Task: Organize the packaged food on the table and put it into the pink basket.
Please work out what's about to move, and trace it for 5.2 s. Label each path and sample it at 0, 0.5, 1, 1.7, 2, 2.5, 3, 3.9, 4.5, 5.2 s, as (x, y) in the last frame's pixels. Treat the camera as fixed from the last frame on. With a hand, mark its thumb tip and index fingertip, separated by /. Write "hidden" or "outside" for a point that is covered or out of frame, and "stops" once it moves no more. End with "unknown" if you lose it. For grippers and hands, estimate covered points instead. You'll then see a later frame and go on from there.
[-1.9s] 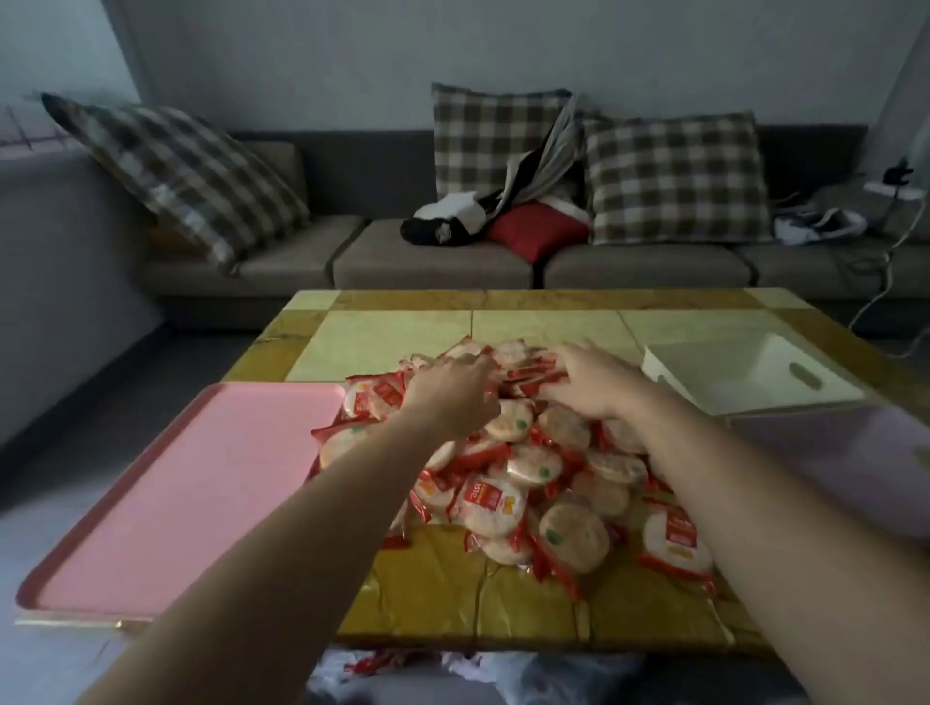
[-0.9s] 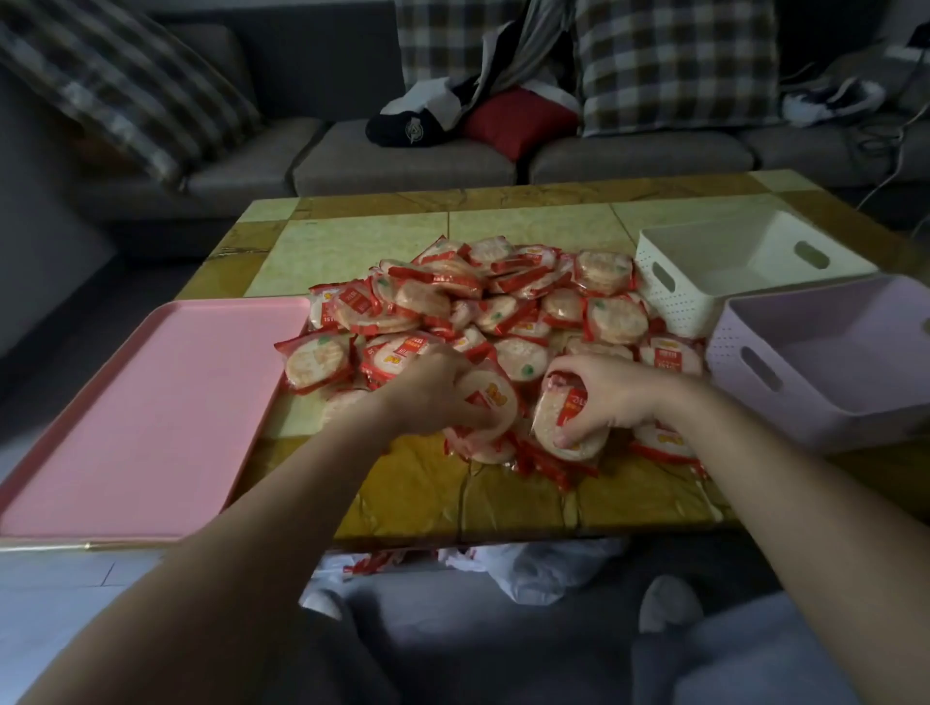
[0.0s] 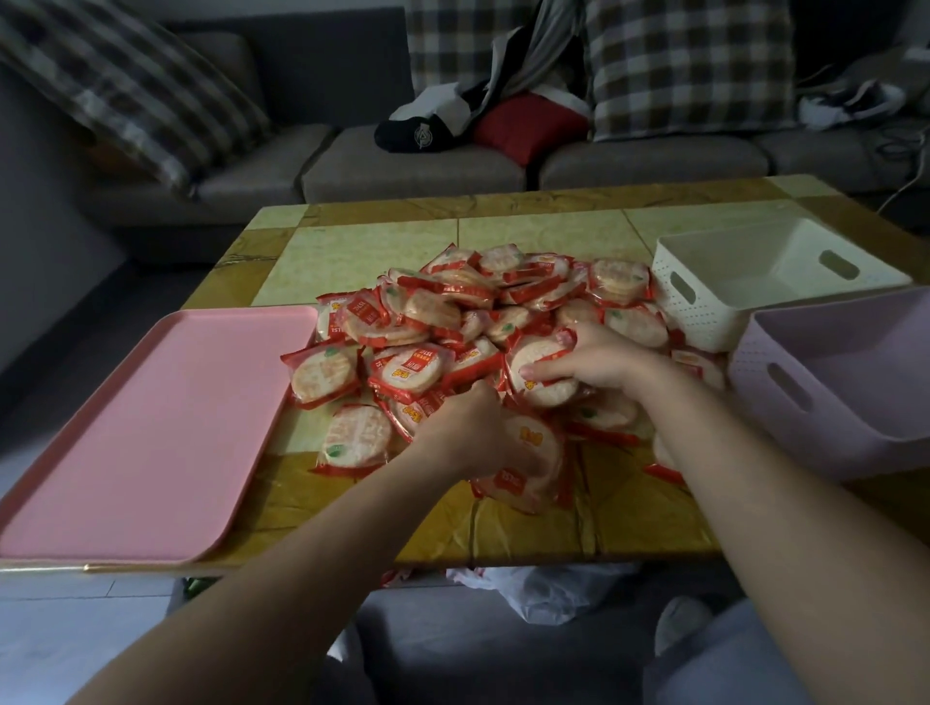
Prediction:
pinkish-purple plastic basket: (843, 378) (843, 378) (843, 378) (853, 449) (877, 464) stops
bunch of wrapped rice crackers: (542, 369) (557, 364) (905, 292) hidden hidden hidden hidden hidden hidden hidden
bunch of wrapped rice crackers: (523, 459) (474, 414) (784, 294) hidden hidden hidden hidden hidden hidden hidden
red-wrapped rice cracker pack: hidden hidden hidden (746, 402) (702, 398) (710, 362) (709, 398) (714, 416) (693, 430) (702, 419)
red-wrapped rice cracker pack: hidden hidden hidden outside outside outside outside outside (916, 414) outside
red-wrapped rice cracker pack: hidden hidden hidden (857, 467) (857, 467) (857, 467) (857, 467) (857, 467) (778, 407) (760, 404)
left hand: (545, 468)/(494, 404) (511, 418)/(478, 405) (831, 277)/(740, 278) (706, 403)/(720, 358) (718, 412)/(714, 353) (720, 357)/(723, 306) (733, 372)/(704, 353) (732, 436)/(747, 353) (694, 414)/(707, 355) (731, 438)/(722, 373)
right hand: (514, 378)/(535, 358) (528, 366)/(544, 342) (896, 281)/outside (777, 382)/(761, 363) (742, 401)/(738, 404) (753, 408)/(736, 376) (771, 415)/(755, 370) (756, 370)/(732, 375) (739, 387)/(764, 399) (821, 471)/(826, 436)

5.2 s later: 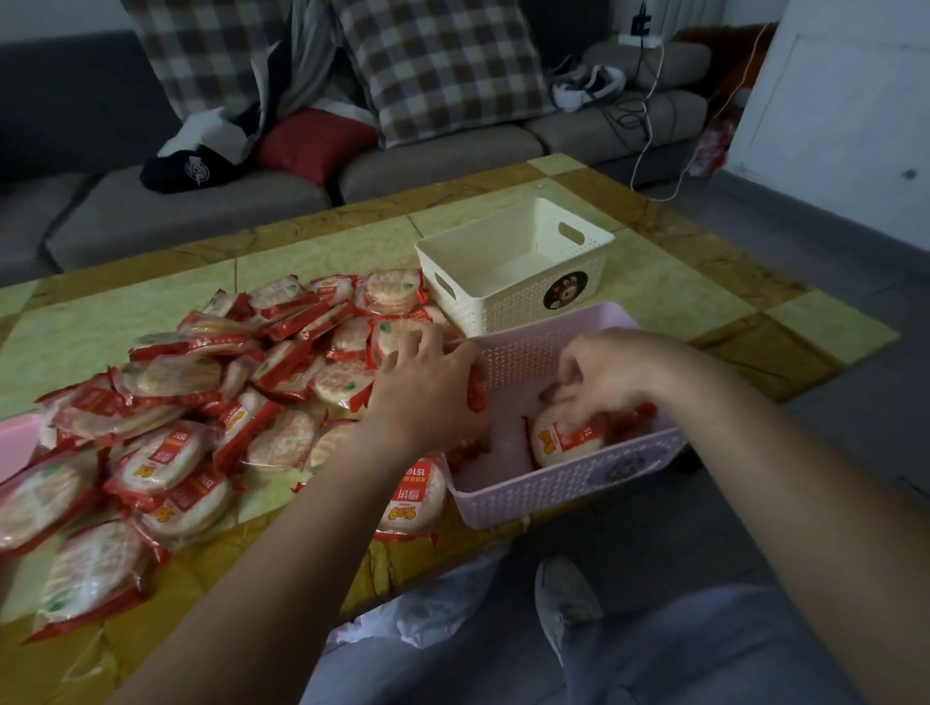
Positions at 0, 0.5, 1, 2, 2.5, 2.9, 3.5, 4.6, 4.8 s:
red-wrapped rice cracker pack: (468, 414) (465, 422) hidden hidden hidden hidden hidden hidden (444, 412)
red-wrapped rice cracker pack: (478, 392) (476, 400) hidden hidden hidden hidden hidden hidden (459, 408)
red-wrapped rice cracker pack: (565, 433) (526, 378) (492, 393) (496, 402) hidden hidden hidden hidden (494, 400)
red-wrapped rice cracker pack: hidden (576, 414) (572, 413) (564, 410) (514, 397) stops
red-wrapped rice cracker pack: hidden hidden hidden hidden (603, 423) (584, 424) (566, 368) (532, 379) (532, 379)
left hand: (492, 426)/(477, 365) (496, 442)/(475, 362) (512, 420)/(471, 344) (508, 423)/(489, 354) (522, 414)/(524, 361) (521, 411)/(518, 366) (528, 413)/(509, 370) (314, 441)/(329, 430) (324, 506)/(352, 442)
right hand: (561, 433)/(567, 397) (549, 357)/(521, 361) (521, 399)/(496, 375) (555, 397)/(559, 372) (548, 395)/(535, 372) (571, 443)/(579, 413) (596, 369)/(560, 353) (354, 399)/(349, 406) (345, 523)/(348, 492)

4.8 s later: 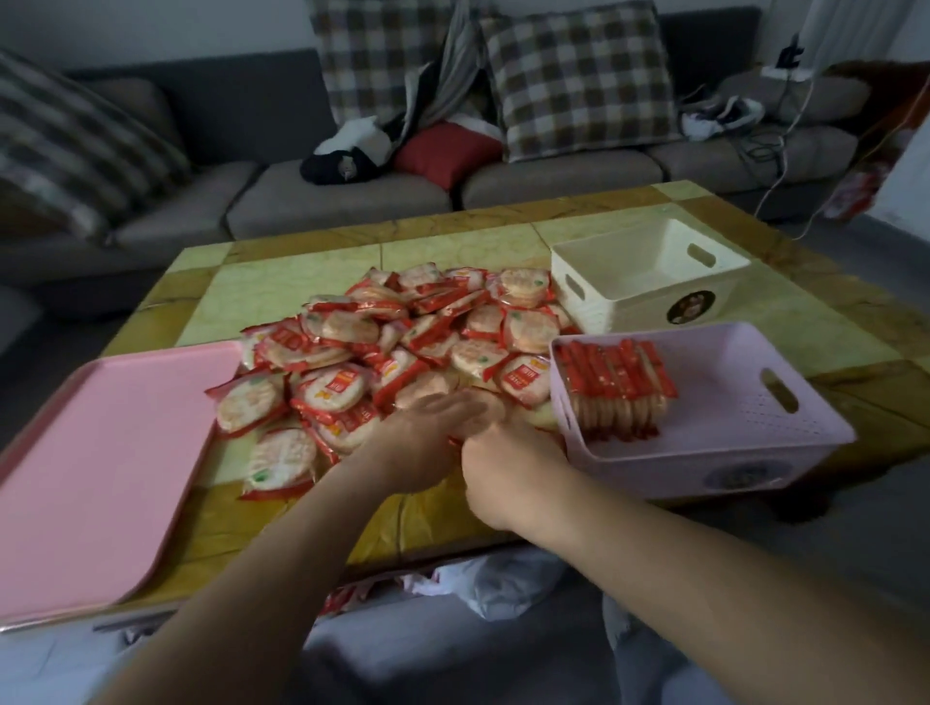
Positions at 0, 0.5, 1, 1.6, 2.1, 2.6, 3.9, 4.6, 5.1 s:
bunch of wrapped rice crackers: (477, 411) (432, 443) (413, 440) (325, 394) (300, 408) (321, 457) (668, 439) (666, 432) (666, 432)
bunch of wrapped rice crackers: (525, 446) (492, 428) (460, 411) (378, 370) (390, 363) (363, 401) (768, 400) stops
left hand: (456, 451)/(481, 404) (427, 453)/(420, 419) (425, 436)/(433, 378) (327, 379)/(303, 367) (304, 396)/(294, 398) (327, 436)/(291, 409) (728, 396)/(673, 375) (626, 360)/(643, 362) (615, 357)/(632, 360)
right hand: (482, 463)/(480, 442) (488, 466)/(468, 416) (488, 408)/(477, 399) (379, 352)/(400, 350) (387, 359)/(398, 353) (353, 399)/(386, 381) (712, 385)/(713, 352) (652, 356)/(671, 371) (694, 354)/(700, 338)

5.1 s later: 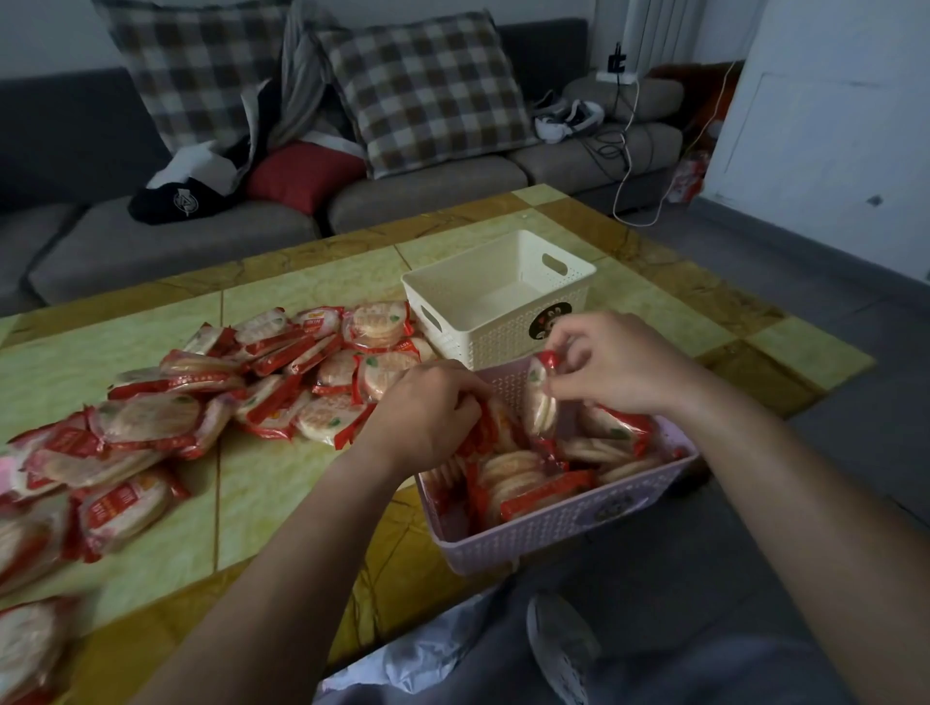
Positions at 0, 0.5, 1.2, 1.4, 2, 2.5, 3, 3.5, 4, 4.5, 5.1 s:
red-wrapped rice cracker pack: hidden hidden (571, 460) (569, 457) (572, 387) (536, 414) hidden hidden hidden hidden hidden
red-wrapped rice cracker pack: (616, 424) (616, 424) (616, 424) (616, 424) (616, 424) (616, 426) (616, 428) (542, 415) (550, 408) hidden hidden
red-wrapped rice cracker pack: hidden hidden hidden hidden hidden hidden hidden hidden hidden (533, 377) (562, 409)
left hand: (467, 404)/(491, 399) (483, 421)/(504, 389) (501, 437)/(525, 412) (501, 436)/(525, 413) (499, 433)/(522, 411) (519, 422)/(543, 399) (554, 422)/(531, 406) (507, 417)/(512, 412) (506, 441)/(496, 437) (504, 342)/(509, 341) (544, 443)/(543, 429)
right hand: (544, 389)/(546, 371) (531, 432)/(531, 413) (569, 462)/(550, 437) (567, 463)/(553, 454) (589, 359)/(569, 359) (551, 397)/(533, 397) (606, 407)/(604, 386) (523, 374)/(539, 381) (556, 367)/(555, 381) (522, 383)/(512, 329) (587, 383)/(549, 381)

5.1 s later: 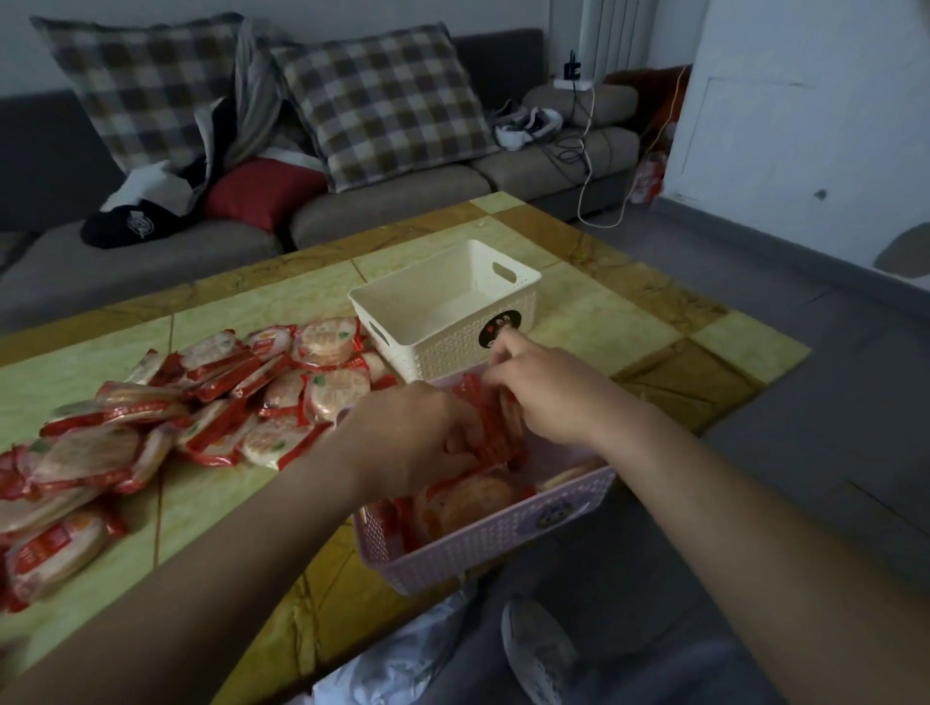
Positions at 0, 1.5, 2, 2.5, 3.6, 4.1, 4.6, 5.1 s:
red-wrapped rice cracker pack: (570, 475) (570, 475) (528, 476) (543, 349) (543, 394) (548, 389) stops
red-wrapped rice cracker pack: hidden hidden hidden hidden hidden (458, 505) (444, 507) (433, 474)
left hand: (478, 456)/(479, 442) (501, 404)/(536, 405) (499, 398)/(535, 402) (509, 354)/(496, 340) (511, 435)/(514, 406) (410, 480)/(407, 456) (433, 491)/(408, 479) (417, 446)/(414, 421)
right hand: (525, 392)/(489, 391) (566, 400)/(543, 402) (537, 470)/(522, 469) (561, 300)/(551, 313) (557, 388)/(564, 357) (486, 458)/(497, 471) (432, 511)/(480, 512) (454, 448)/(432, 430)

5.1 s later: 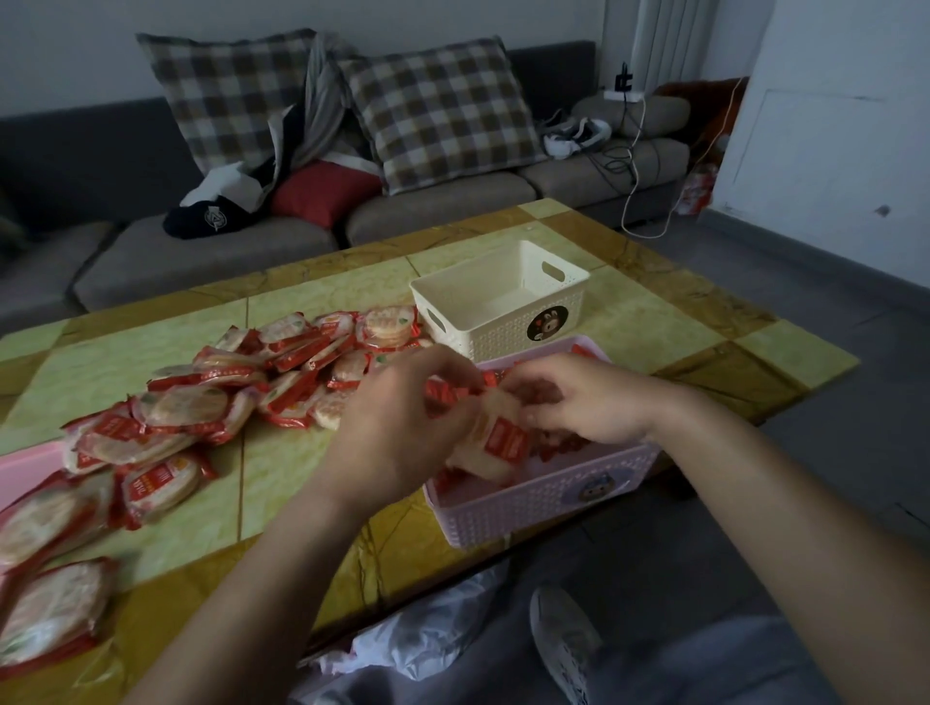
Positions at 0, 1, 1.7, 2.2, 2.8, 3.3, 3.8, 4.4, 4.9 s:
red-wrapped rice cracker pack: (491, 436) (448, 481) (447, 481) (447, 482) (447, 482) (447, 482) (447, 482) (447, 482) hidden
bunch of wrapped rice crackers: (55, 611) (55, 611) (55, 611) (55, 611) (112, 595) (113, 589) (69, 514) (83, 522) (96, 461)
bunch of wrapped rice crackers: hidden hidden hidden (325, 458) (244, 528) (242, 484) (204, 594) (228, 517) (248, 427)
left hand: (484, 405)/(481, 385) (447, 469)/(457, 456) (253, 433)/(274, 399) (284, 460)/(301, 427) (126, 600)/(94, 541) (164, 610)/(110, 523) (98, 522)/(28, 482) (84, 532)/(9, 519) (105, 445)/(111, 464)
right hand: (508, 417)/(489, 401) (452, 469)/(480, 492) (326, 444)/(328, 420) (295, 484)/(328, 430) (225, 569)/(274, 488) (214, 526)/(221, 475) (176, 650)/(161, 541) (173, 567)/(227, 461) (182, 416)/(278, 396)

